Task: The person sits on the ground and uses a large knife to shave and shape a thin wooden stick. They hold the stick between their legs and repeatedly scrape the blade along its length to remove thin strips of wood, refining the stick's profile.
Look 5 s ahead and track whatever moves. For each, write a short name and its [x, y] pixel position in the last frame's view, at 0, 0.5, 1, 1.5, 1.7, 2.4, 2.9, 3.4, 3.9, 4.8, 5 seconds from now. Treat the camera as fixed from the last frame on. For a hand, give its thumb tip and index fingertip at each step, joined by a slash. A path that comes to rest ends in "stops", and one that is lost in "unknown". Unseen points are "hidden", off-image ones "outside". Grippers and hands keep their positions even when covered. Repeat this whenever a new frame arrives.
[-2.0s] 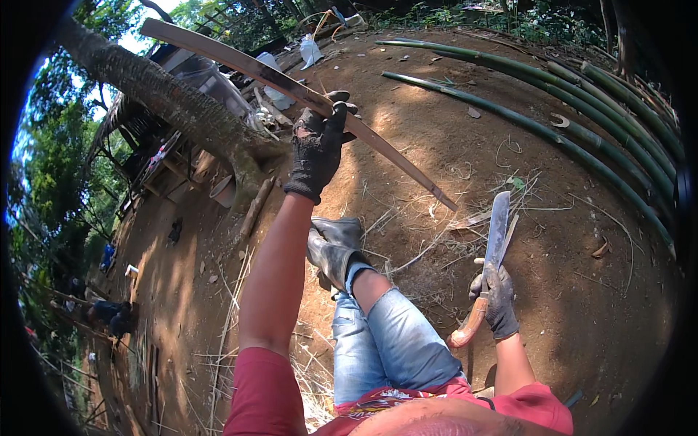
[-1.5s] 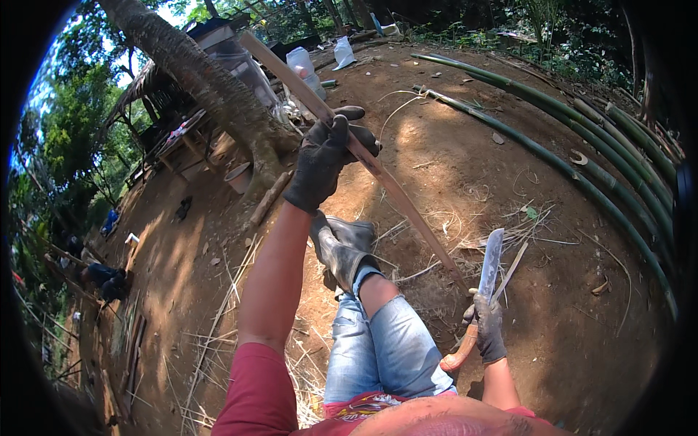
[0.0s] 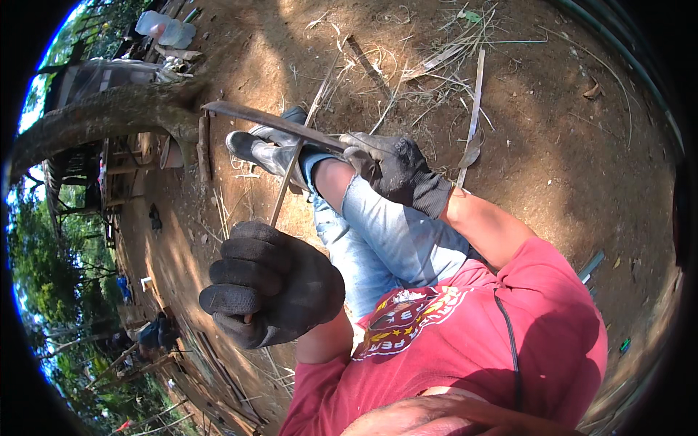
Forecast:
long thin wooden stick: [288, 178] [276, 170] [264, 177] [255, 198] [255, 192] [262, 169] [235, 167] [240, 191] [238, 203] [234, 217] [237, 229]
large knife with wooden handle: [311, 135] [318, 103] [298, 106] [308, 110] [277, 158] [325, 81] [309, 95] [288, 137] [339, 120] [197, 279] [199, 283]
left hand: [237, 314]/[264, 303] [219, 298]/[249, 300] [202, 296]/[233, 297] [185, 353]/[212, 358] [170, 347]/[205, 354] [164, 339]/[192, 352] [142, 333]/[166, 333] [153, 374]/[185, 336] [115, 417]/[148, 379] [121, 419]/[156, 391] [142, 431]/[174, 405]
right hand: [348, 154]/[346, 136] [341, 120]/[349, 115] [323, 119]/[332, 114] [335, 117]/[346, 113] [303, 165]/[320, 155] [334, 105]/[335, 99] [323, 102]/[339, 102] [307, 154]/[320, 152] [345, 132]/[361, 137] [246, 295]/[251, 241] [271, 287]/[260, 243]

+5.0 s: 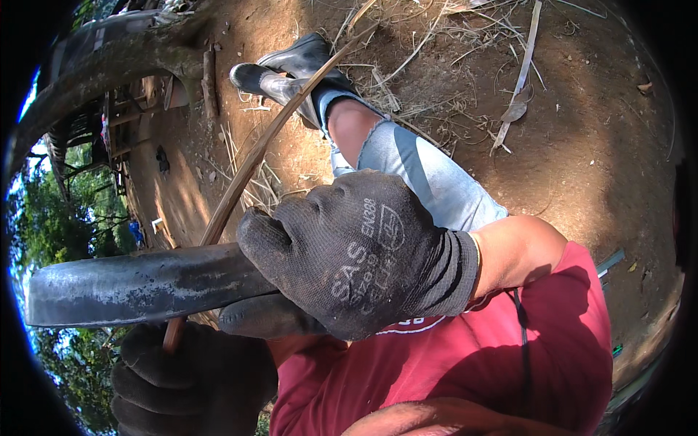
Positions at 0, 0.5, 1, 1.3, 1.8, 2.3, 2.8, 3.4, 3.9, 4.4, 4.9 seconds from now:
long thin wooden stick: [234, 191] [248, 186] [237, 184] [230, 226] [257, 207] [267, 190] [248, 240] [266, 239] [276, 188] [237, 205] [261, 217]
large knife with wooden handle: [185, 281] [349, 65] [260, 123] [249, 192] [192, 293] [217, 238] [248, 202] [267, 182] [309, 109] [218, 260] [307, 112]
left hand: outside/[180, 422] outside outside outside outside outside outside outside outside outside/[205, 424] outside
right hand: [280, 275]/[264, 217] [370, 98]/[382, 102] [298, 164]/[330, 139] [304, 213]/[323, 174] [274, 276]/[295, 222] [313, 209]/[328, 173] [315, 243]/[342, 195] [343, 220]/[361, 192] [346, 165]/[363, 144] [273, 295]/[310, 239] [353, 175]/[373, 159]

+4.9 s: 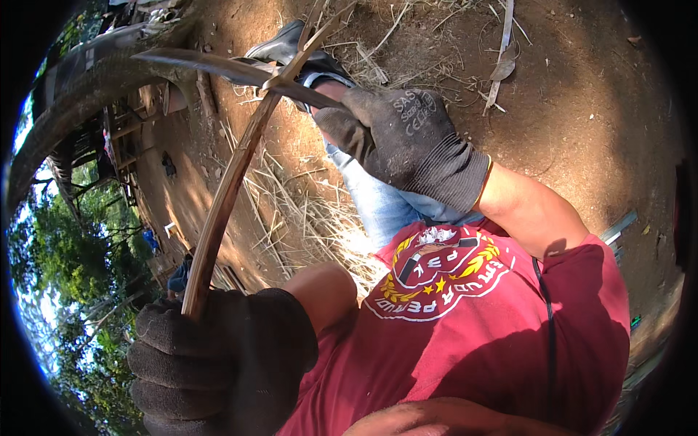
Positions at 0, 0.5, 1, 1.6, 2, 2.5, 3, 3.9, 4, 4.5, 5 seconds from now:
long thin wooden stick: [232, 180] [229, 180] [231, 187] [229, 150] [232, 132] [210, 93] [273, 91] [295, 55] [278, 66] [275, 62] [255, 71]
large knife with wooden handle: [273, 83] [199, 235] [231, 146] [298, 48] [362, 23] [356, 22] [381, 23] [388, 17] [303, 40] [379, 17] [409, 20]
left hand: outside/[227, 412] outside/[226, 426] outside/[232, 431] outside/[209, 411] outside/[176, 413] [109, 317]/[135, 219] [164, 336]/[204, 230] [109, 286]/[171, 227] [106, 268]/[165, 225] [103, 284]/[141, 228] [110, 273]/[161, 211]
right hand: [322, 134]/[345, 120] [275, 209]/[319, 175] [308, 169]/[324, 140] [323, 71]/[350, 67] [361, 35]/[384, 46] [377, 48]/[385, 49] [382, 57]/[386, 47] [397, 39]/[402, 40] [357, 51]/[362, 47] [400, 27]/[405, 29] [414, 31]/[420, 41]

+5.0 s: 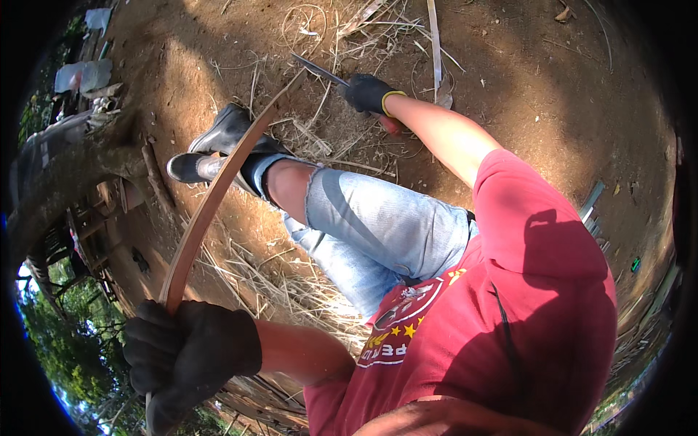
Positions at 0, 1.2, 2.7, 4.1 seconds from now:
long thin wooden stick: [203, 216] [80, 109] [53, 203] [188, 318]
large knife with wooden handle: [336, 80] hidden hidden [417, 83]
right hand: [343, 90]/[351, 98] [497, 136]/[501, 135] [517, 135]/[520, 133] [413, 92]/[403, 90]

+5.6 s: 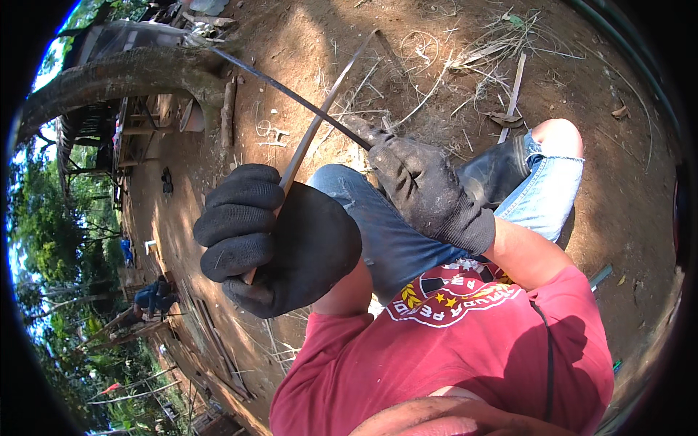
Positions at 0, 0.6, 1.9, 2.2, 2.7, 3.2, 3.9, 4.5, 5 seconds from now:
long thin wooden stick: [296, 161] [285, 175] [305, 120] [305, 162] [304, 171] [305, 156] [282, 164] [302, 162] [309, 170]
large knife with wooden handle: [327, 118] [213, 282] [262, 150] [251, 210] [364, 96] [264, 187] [331, 100] [287, 186] [401, 99]
left hand: [225, 299]/[265, 255] [228, 326]/[232, 265] [220, 286]/[267, 245] [217, 339]/[265, 310] [223, 316]/[266, 288] [220, 321]/[259, 290] [206, 299]/[246, 274] [228, 318]/[266, 288] [248, 317]/[281, 276]
right hand: [369, 157]/[359, 135] [314, 284]/[267, 210] [315, 177]/[298, 133] [315, 239]/[310, 200] [385, 115]/[387, 110] [321, 211]/[300, 172] [355, 117]/[358, 102] [334, 206]/[326, 163] [420, 118]/[425, 112]

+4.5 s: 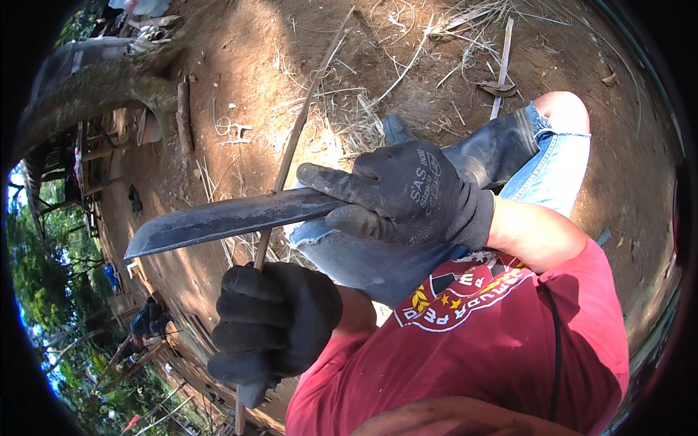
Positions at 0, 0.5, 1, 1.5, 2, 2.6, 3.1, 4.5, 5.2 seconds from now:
long thin wooden stick: [282, 174] [297, 189] [297, 195] [297, 201] [297, 207] [310, 213] [298, 205] [286, 187] [309, 177]
large knife with wooden handle: [267, 210] [390, 72] [259, 236] [290, 182] [369, 75] [272, 180] [391, 68] [396, 62] [276, 216]
left hand: [241, 405]/[275, 362] [263, 399]/[291, 344] unknown
right hand: [336, 228]/[314, 168] [417, 93]/[419, 86] [318, 255]/[322, 196] [349, 193]/[365, 168] [402, 121]/[398, 128] [330, 205]/[356, 175] [404, 89]/[423, 96] [408, 85]/[413, 105] [331, 237]/[356, 197]

